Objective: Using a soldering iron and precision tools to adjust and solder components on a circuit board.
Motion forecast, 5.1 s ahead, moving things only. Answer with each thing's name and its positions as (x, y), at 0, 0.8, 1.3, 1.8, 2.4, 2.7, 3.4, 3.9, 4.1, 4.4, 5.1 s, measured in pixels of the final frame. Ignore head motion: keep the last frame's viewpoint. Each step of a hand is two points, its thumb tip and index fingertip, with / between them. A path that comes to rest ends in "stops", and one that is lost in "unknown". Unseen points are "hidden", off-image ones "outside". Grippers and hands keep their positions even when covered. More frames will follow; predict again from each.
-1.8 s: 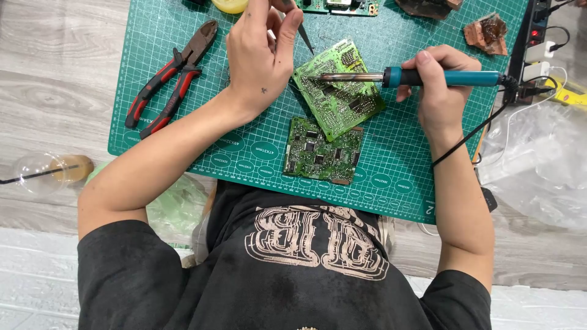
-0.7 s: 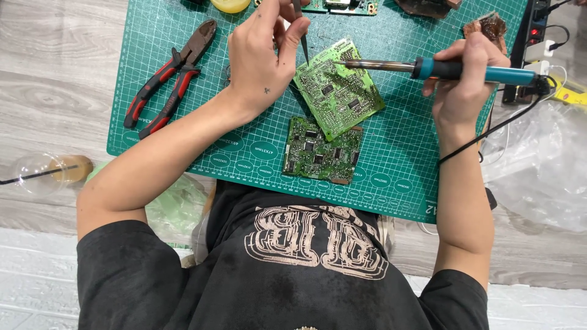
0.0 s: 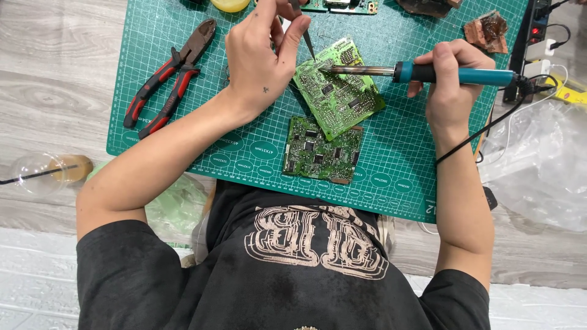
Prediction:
right hand: (441, 47)/(426, 60) (440, 46)/(428, 56) (440, 47)/(428, 56) (441, 48)/(429, 57) (424, 54)/(414, 63) (426, 53)/(417, 64) (422, 52)/(411, 64) (423, 52)/(414, 64) (426, 51)/(418, 61) (422, 53)/(413, 62) (422, 51)/(414, 63)

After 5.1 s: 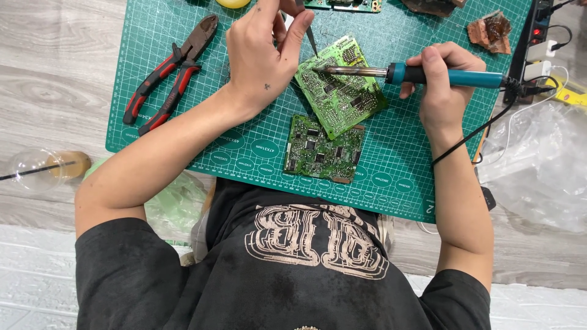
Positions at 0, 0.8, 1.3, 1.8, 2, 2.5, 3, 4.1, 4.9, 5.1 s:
teal soldering iron: (410, 74) (413, 73) (421, 70) (420, 70) (419, 70) (442, 70) stops
metal tweezers: (306, 27) (307, 27) (305, 26) (306, 26) (307, 26) (304, 15) (304, 13) (306, 14) (306, 7) (308, 16)
left hand: (310, 11)/(304, 8) (311, 11)/(303, 10) (310, 11)/(302, 8) (309, 10)/(302, 9) (310, 11)/(302, 10) outside (309, 8)/outside (306, 9)/outside outside/(285, 5) (303, 9)/(302, 3)
right hand: (427, 52)/(417, 63) (431, 50)/(423, 62) (445, 46)/(432, 59) (443, 45)/(432, 56) (441, 46)/(430, 58) (480, 40)/(452, 58) (478, 41)/(455, 55) (480, 44)/(457, 58) (477, 46)/(457, 58) (476, 47)/(456, 60)

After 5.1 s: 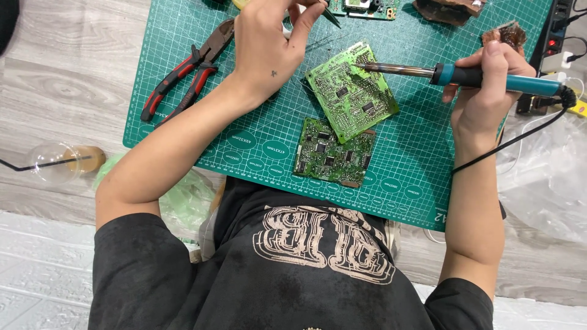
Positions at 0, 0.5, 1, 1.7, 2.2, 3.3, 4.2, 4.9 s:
metal tweezers: (327, 13) (322, 19) (322, 20) (324, 21) (328, 21) (316, 34) (317, 33) (310, 11)
left hand: (322, 5)/outside (321, 12)/(322, 1) (322, 17)/(328, 7) (325, 20)/(329, 13) (327, 22)/(332, 16) (318, 25)/(326, 13) (318, 18)/(325, 8) (320, 11)/(325, 2)
right hand: (497, 49)/(476, 61) (494, 49)/(471, 63) (496, 49)/(480, 53) (497, 49)/(482, 51) (496, 47)/(471, 62) stops

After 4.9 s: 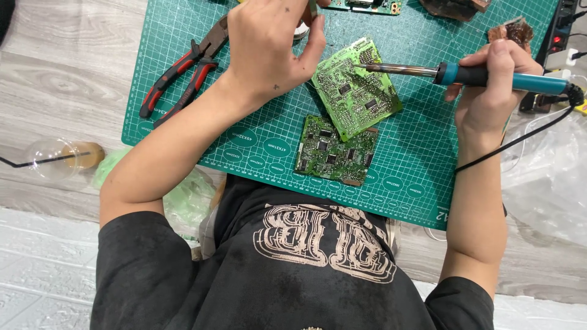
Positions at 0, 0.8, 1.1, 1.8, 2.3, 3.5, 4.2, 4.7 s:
teal soldering iron: (461, 75) (466, 74) (469, 72) (476, 72) (486, 71) stops
metal tweezers: (313, 9) (311, 13) (309, 12) (314, 17) (331, 28) (330, 42) (322, 30) (344, 35)
light green circuit board: (356, 89) (356, 89) (356, 89) (361, 91) (383, 92) stops
left hand: (322, 9)/(327, 0) (317, 22)/(322, 14) (314, 17)/(323, 7) (322, 24)/(331, 11) (339, 24)/(341, 16) (340, 35)/(340, 35) (330, 11)/(328, 8) (357, 42)/(354, 37)
right hand: (502, 46)/(475, 62) (511, 46)/(482, 62) (513, 44)/(483, 60) (523, 47)/(493, 58) (542, 47)/(511, 55) stops

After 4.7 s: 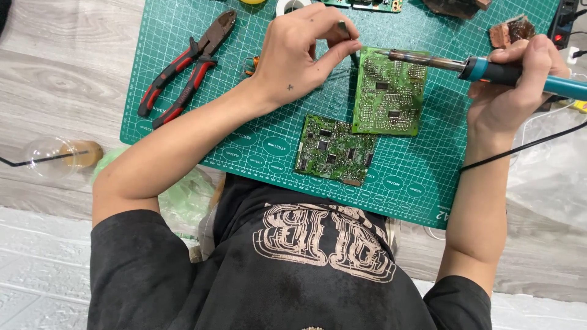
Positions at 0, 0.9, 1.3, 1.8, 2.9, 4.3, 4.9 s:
teal soldering iron: (489, 72) (488, 70) (489, 70) (489, 69) (490, 68) (535, 68) (532, 68)
metal tweezers: (347, 35) (345, 60) (344, 51) (345, 56) (323, 34) (391, 22) (392, 25)
left hand: (360, 41)/(356, 37) (353, 57)/(353, 58) (352, 58)/(352, 54) (352, 58)/(352, 56) (326, 3)/(323, 9) (401, 22)/(413, 6) (400, 28)/(410, 19)
right hand: (545, 47)/(513, 59) (543, 45)/(513, 54) (547, 44)/(513, 57) (544, 43)/(511, 54) (547, 42)/(517, 50) outside/(557, 71) outside/(555, 70)

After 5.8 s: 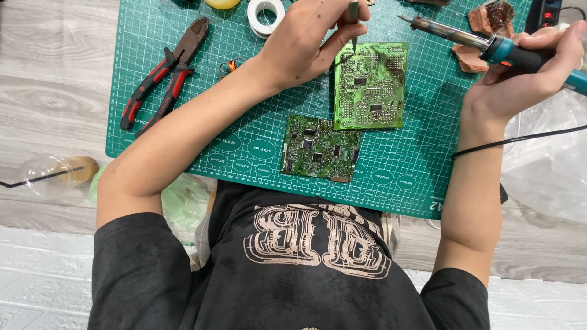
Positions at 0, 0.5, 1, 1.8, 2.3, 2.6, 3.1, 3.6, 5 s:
teal soldering iron: (507, 53) (495, 57) stops
metal tweezers: (354, 22) (316, 25) (277, 27) (296, 36) (283, 12) (288, 14) (296, 11) (305, 20) (310, 21)
right hand: (578, 45)/(536, 51) (564, 39)/(519, 55) (557, 35)/(513, 53) stops

